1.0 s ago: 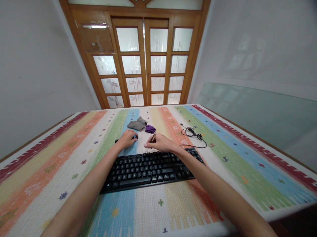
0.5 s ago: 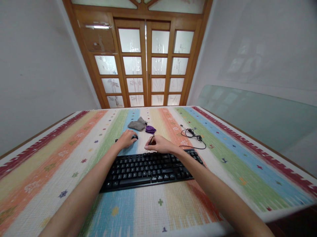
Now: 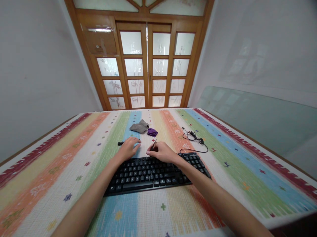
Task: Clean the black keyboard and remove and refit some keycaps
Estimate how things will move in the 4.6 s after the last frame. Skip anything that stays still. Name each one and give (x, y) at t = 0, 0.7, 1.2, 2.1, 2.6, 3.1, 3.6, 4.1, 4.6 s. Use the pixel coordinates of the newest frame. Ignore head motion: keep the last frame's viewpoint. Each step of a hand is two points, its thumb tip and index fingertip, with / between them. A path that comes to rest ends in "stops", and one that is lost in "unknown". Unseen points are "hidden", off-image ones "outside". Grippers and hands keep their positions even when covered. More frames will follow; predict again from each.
wire keycap puller: (154, 145) (155, 149) (152, 149) (146, 144) (149, 140) (155, 141) (160, 145) (160, 148) (161, 145)
black keycap: hidden hidden hidden hidden (145, 154) (147, 154) (145, 140) (142, 138) (142, 139)
left hand: (140, 145)/(140, 145) (140, 159)/(142, 161) (139, 160)/(142, 162) (139, 160)/(142, 162) (140, 158)/(143, 156) (149, 160)/(149, 159) (144, 143)/(144, 142) (142, 141)/(142, 140) (141, 142)/(141, 141)
right hand: (147, 153)/(147, 154) (148, 154)/(148, 155) (146, 155)/(146, 157) (142, 151)/(145, 154) (143, 146)/(147, 150) (149, 149)/(151, 152) (153, 151)/(153, 152) (153, 154)/(153, 155) (152, 150)/(153, 152)

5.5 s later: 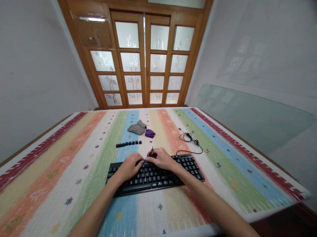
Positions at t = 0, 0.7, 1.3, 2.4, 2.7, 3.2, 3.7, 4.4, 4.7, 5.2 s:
wire keycap puller: (152, 153) (147, 146) (149, 144) (153, 146) (156, 147) (163, 150) stops
black keycap: hidden hidden hidden (149, 158) (146, 150) (144, 140) stops
left hand: (144, 161)/(145, 164) (143, 161)/(145, 164) (143, 161)/(144, 164) (148, 162)/(147, 161) (145, 152)/(144, 152) (143, 142)/(143, 142) (142, 143)/(143, 143) (144, 143)/(144, 142) (148, 152)/(148, 151) (148, 161)/(150, 164)
right hand: (145, 159)/(147, 159) (142, 155)/(146, 155) (143, 151)/(148, 154) (147, 154)/(150, 155) (149, 154)/(152, 155) (154, 153)/(156, 157) (156, 152)/(155, 153) (157, 156)/(157, 156) (156, 155)/(157, 156) (154, 153)/(157, 155)

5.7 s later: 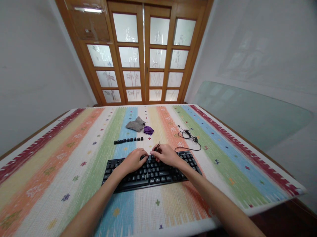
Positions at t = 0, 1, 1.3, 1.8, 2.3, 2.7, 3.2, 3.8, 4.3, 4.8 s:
wire keycap puller: (158, 148) (154, 140) (158, 141) (161, 143) (163, 145) (164, 148) (166, 154) (167, 149) (166, 149) (166, 152)
black keycap: hidden hidden (153, 155) (154, 155) (155, 154) (156, 154) (156, 155) (155, 151) (149, 144) (145, 138)
left hand: (147, 157)/(148, 160) (147, 158)/(148, 159) (148, 158)/(150, 157) (153, 158)/(153, 157) (154, 157)/(153, 155) (154, 157)/(154, 156) (151, 157)/(152, 155) (151, 153)/(152, 151) (147, 145)/(146, 144) (144, 139)/(144, 138)
right hand: (149, 153)/(152, 156) (148, 145)/(153, 150) (152, 144)/(155, 149) (154, 148)/(155, 152) (157, 148)/(157, 150) (160, 150)/(158, 151) (159, 155)/(158, 154) (166, 148)/(162, 149) (164, 149)/(161, 150) (160, 153)/(159, 154)

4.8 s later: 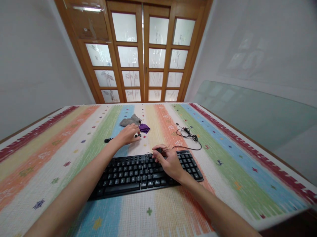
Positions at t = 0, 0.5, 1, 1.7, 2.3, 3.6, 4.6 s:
wire keycap puller: (160, 151) (163, 148) (161, 148) (161, 149) (154, 148) (147, 137) (157, 143)
left hand: (138, 137)/(138, 136) (137, 137)/(138, 137) (137, 137)/(138, 137) (150, 168)/(147, 162) (148, 172)/(149, 159) (147, 171)/(146, 162) (147, 171)/(145, 163)
right hand: (154, 152)/(152, 153) (154, 149)/(156, 154) (153, 150)/(155, 155) (151, 154)/(154, 154) (146, 154)/(149, 155) (136, 140)/(149, 147) (144, 148)/(151, 154)

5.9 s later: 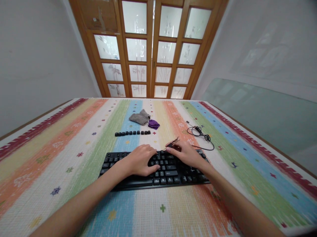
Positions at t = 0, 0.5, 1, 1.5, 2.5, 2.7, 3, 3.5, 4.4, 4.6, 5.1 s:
wire keycap puller: (172, 144) (171, 142) (169, 139) (172, 140) (177, 138) (177, 138) (177, 139) (175, 140) (169, 146) (170, 144) (168, 143)
black keycap: hidden hidden hidden (162, 150) (156, 134) (154, 131) (152, 130) (151, 131) (152, 132) hidden hidden
left hand: (159, 168)/(157, 158) (159, 167)/(159, 157) (159, 167)/(157, 158) (160, 166)/(158, 157) (157, 137)/(156, 135) (155, 134)/(154, 133) (153, 133)/(152, 133) (152, 133)/(151, 133) (154, 136)/(155, 133) (158, 147)/(157, 149) (166, 172)/(161, 157)
right hand: (166, 149)/(166, 151) (168, 146)/(167, 146) (165, 143)/(165, 144) (170, 141)/(169, 141) (173, 141)/(172, 140) (173, 142)/(172, 141) (172, 143)/(172, 143) (171, 145)/(172, 145) (167, 150)/(166, 151) (168, 149)/(167, 149) (167, 148)/(166, 148)

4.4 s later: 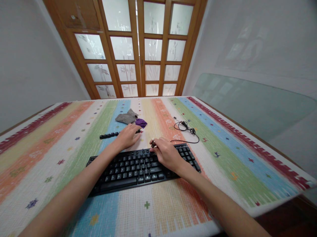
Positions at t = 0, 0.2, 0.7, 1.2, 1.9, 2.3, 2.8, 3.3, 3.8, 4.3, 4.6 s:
wire keycap puller: (153, 144) (154, 141) (153, 141) (154, 138) (154, 138) (155, 137) (155, 138) (155, 138) (157, 140) stops
left hand: (140, 135)/(142, 131) (144, 146)/(143, 147) (150, 169)/(147, 155) (143, 190)/(146, 154) stops
right hand: (152, 148)/(150, 149) (152, 146)/(151, 147) (151, 145)/(150, 145) (153, 142)/(151, 143) (151, 142)/(151, 141) (150, 143)/(153, 143) (151, 142)/(152, 144) (150, 143)/(151, 143) (152, 148)/(153, 144) stops

